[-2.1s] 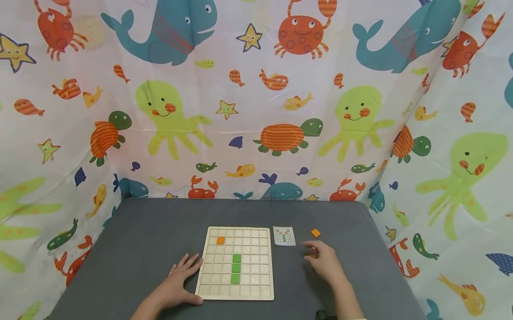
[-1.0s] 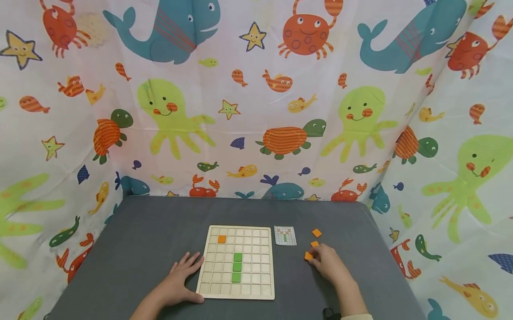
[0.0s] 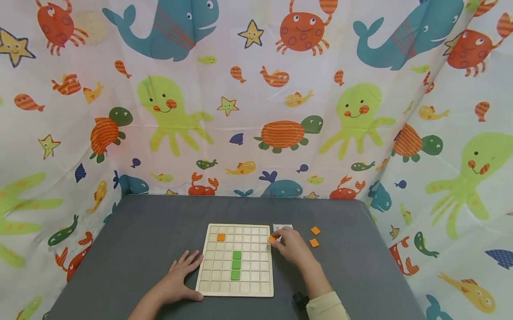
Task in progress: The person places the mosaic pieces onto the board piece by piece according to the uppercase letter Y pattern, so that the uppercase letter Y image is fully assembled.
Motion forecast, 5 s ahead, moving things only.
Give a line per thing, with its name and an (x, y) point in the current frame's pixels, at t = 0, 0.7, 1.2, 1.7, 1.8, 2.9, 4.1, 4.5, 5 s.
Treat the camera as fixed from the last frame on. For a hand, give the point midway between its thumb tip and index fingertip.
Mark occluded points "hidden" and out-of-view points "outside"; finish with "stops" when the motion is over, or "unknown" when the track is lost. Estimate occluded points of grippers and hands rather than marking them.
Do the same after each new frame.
orange square mosaic tile: (272, 239) (241, 237) (231, 240) (229, 244) stops
right hand: (273, 239) (243, 237) (233, 239) (230, 243) (231, 245) (233, 242) (246, 238) (252, 238) (262, 237)

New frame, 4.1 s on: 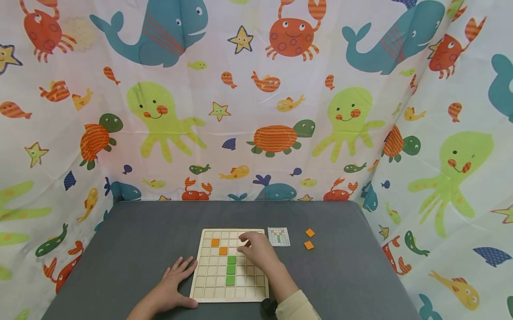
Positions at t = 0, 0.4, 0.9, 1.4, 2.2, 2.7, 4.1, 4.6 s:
right hand: (240, 242) (246, 243) (256, 242) (262, 242) (283, 240) (303, 243) (306, 248) (303, 245)

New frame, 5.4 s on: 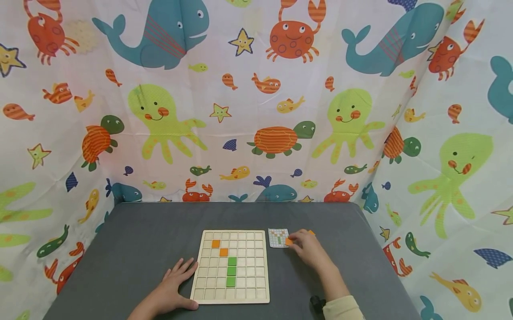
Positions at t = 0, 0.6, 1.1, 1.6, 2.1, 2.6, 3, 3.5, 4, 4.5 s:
orange square mosaic tile: (289, 242) (277, 239) (262, 240) (247, 247) (242, 253) stops
right hand: (290, 241) (278, 239) (262, 241) (248, 246) (244, 252) (244, 250) (262, 238) (274, 235) (288, 232) (302, 229)

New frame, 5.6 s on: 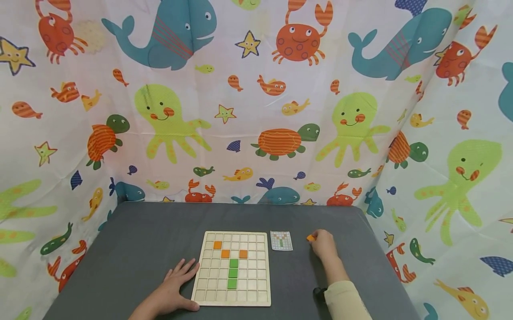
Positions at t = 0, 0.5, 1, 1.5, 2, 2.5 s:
orange square mosaic tile: (310, 238) (294, 235) (282, 236) (269, 237) (260, 238) (255, 242)
right hand: (312, 237) (296, 235) (284, 236) (271, 236) (262, 237) (256, 241)

